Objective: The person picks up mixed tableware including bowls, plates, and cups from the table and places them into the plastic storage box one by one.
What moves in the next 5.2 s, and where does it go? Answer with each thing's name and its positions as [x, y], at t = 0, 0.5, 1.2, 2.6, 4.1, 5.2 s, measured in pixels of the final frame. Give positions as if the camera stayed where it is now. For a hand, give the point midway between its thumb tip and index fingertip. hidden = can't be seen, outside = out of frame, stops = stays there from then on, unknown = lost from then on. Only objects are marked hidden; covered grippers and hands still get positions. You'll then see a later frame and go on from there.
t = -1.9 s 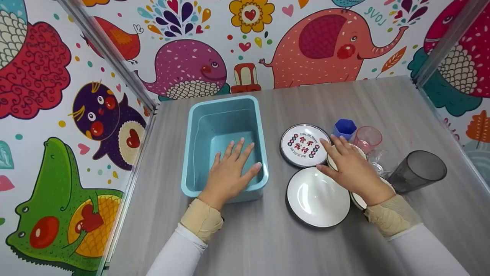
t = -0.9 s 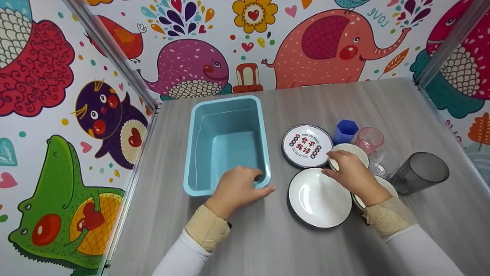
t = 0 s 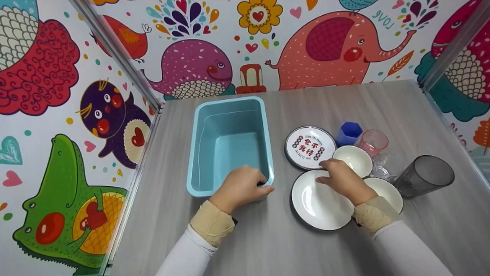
plain white plate with dark rim: [322, 200] [322, 200] [322, 200] [321, 202] [321, 210] [317, 195]
right hand: [318, 176] [315, 177] [312, 180] [312, 181] [317, 185] [328, 176]

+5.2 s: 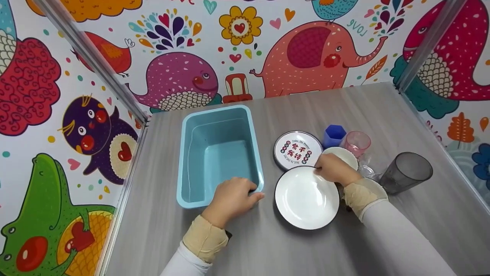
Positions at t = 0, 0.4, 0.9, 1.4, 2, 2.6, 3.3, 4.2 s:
plain white plate with dark rim: [307, 198] [307, 195] [307, 190] [309, 186] [310, 179] [310, 175] [308, 173] [301, 172]
left hand: [258, 202] [258, 202] [257, 201] [257, 201] [260, 201] [262, 195] [260, 175] [259, 168]
right hand: [317, 178] [321, 177] [326, 175] [327, 173] [328, 169] [330, 165] [328, 162] [323, 160]

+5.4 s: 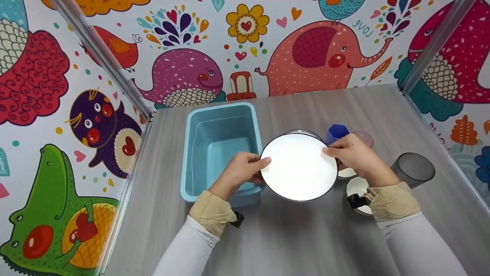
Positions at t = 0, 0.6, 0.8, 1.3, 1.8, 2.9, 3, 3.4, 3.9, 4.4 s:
plain white plate with dark rim: [299, 167] [298, 168] [298, 169] [297, 169] [293, 168] [280, 162] [280, 161] [274, 158] [263, 153] [255, 153]
left hand: [271, 167] [269, 169] [268, 170] [267, 169] [264, 165] [254, 158] [253, 158] [248, 155] [238, 151] [230, 147]
right hand: [321, 156] [321, 156] [321, 157] [320, 158] [318, 158] [330, 160] [331, 160] [317, 170] [296, 174] [287, 176]

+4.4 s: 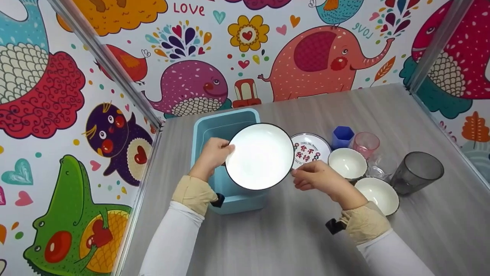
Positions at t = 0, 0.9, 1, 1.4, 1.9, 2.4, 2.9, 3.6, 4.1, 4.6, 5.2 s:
plain white plate with dark rim: [260, 156] [245, 155] [244, 156] [238, 156] [234, 159] [231, 163] [233, 169] [235, 172] [237, 174] stops
left hand: [235, 152] [225, 146] [225, 145] [220, 144] [217, 143] [219, 145] [222, 150] [225, 155] [228, 157] [228, 161] [229, 163]
right hand: [292, 179] [279, 183] [277, 184] [272, 184] [264, 185] stops

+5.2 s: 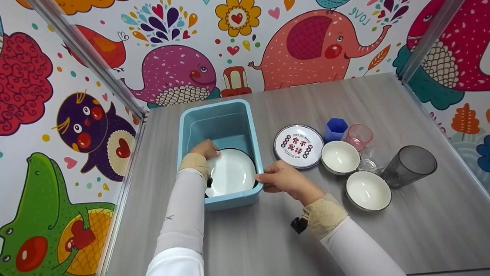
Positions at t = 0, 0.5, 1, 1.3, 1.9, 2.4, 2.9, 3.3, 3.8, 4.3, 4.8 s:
left hand: [219, 157] [220, 157] [220, 159] [221, 159] [220, 161] [222, 157] [224, 147] [231, 136] [235, 133] [237, 132] [247, 135]
right hand: [254, 184] [255, 185] [255, 184] [254, 184] [254, 184] [254, 184] [255, 182] [255, 181] [256, 180] [264, 174] [281, 168]

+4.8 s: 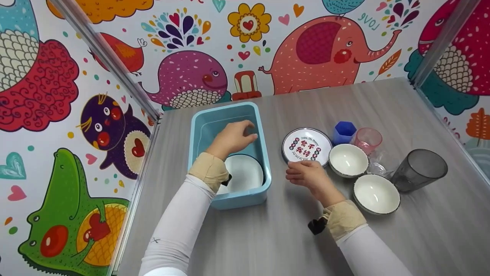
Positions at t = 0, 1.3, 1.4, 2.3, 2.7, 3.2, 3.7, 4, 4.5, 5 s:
left hand: [256, 135] [275, 167] [276, 169] [276, 187] stops
right hand: [288, 168] [309, 174] [310, 174] [311, 174] [312, 173] [312, 171] [314, 169] [315, 168] [312, 170] [313, 171]

